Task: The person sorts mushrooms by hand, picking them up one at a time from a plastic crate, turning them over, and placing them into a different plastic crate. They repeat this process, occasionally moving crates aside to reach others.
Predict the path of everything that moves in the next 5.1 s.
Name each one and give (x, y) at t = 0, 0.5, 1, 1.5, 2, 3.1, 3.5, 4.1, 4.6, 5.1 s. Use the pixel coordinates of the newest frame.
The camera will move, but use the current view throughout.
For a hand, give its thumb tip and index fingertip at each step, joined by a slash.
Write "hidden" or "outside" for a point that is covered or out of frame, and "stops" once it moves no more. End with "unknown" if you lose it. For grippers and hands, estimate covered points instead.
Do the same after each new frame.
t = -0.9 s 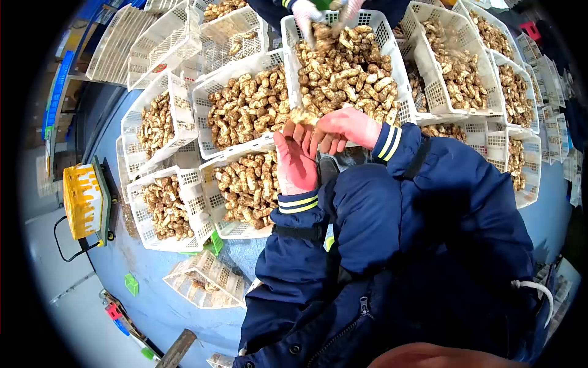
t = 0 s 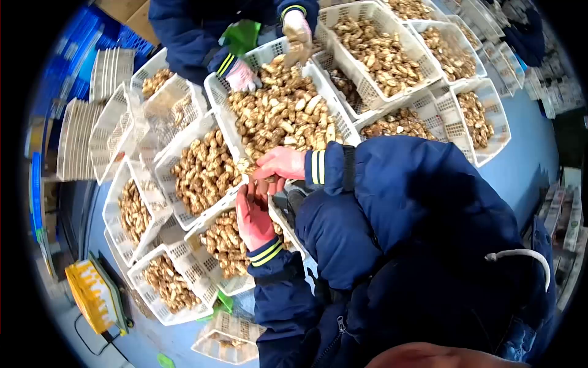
brown matsutake mushroom with pale end: (247, 167) (257, 148) (253, 149) (253, 180) (249, 194) hidden hidden hidden hidden hidden
left hand: (240, 197)/(245, 182) (248, 198)/(254, 182) (247, 197)/(254, 185) (228, 199)/(242, 181) (229, 200)/(236, 180) (252, 209)/(269, 189) (249, 212)/(262, 195) (250, 213)/(263, 198) (237, 223)/(245, 208) (244, 203)/(252, 191)
right hand: (256, 171)/(260, 180) (268, 158)/(260, 151) (259, 137)/(255, 152) (274, 184)/(271, 170) (265, 191)/(251, 177) (456, 81)/(442, 77) (482, 142)/(462, 119) outside (281, 148)/(261, 138) (283, 158)/(286, 146)

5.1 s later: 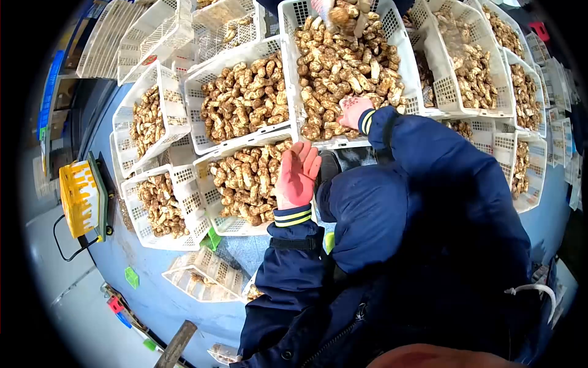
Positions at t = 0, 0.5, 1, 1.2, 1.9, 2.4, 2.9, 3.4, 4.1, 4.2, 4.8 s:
brown mottled matsutake mushroom: hidden (317, 143) (319, 139) (367, 97) (393, 94) (316, 160) (324, 119) hidden hidden hidden hidden
long pale matsutake mushroom: hidden hidden hidden hidden hidden hidden hidden hidden (344, 97) (338, 106) (246, 170)
left hand: (286, 153)/(299, 142) (308, 135)/(317, 124) (320, 142)/(325, 133) (293, 143)/(307, 131) (268, 153)/(285, 140) (302, 148)/(330, 146) (315, 154)/(316, 141) (273, 149)/(283, 138) (296, 148)/(305, 139) (302, 144)/(309, 134) (229, 165)/(245, 155)
right hand: (339, 118)/(347, 106) (345, 127)/(335, 133) (335, 155)/(330, 134) (376, 115)/(376, 112) (394, 115)/(394, 84) (339, 135)/(302, 122) (334, 130)/(321, 115) (471, 79)/(459, 82) (354, 105)/(356, 103) (353, 113)/(346, 112) (314, 91)/(313, 80)

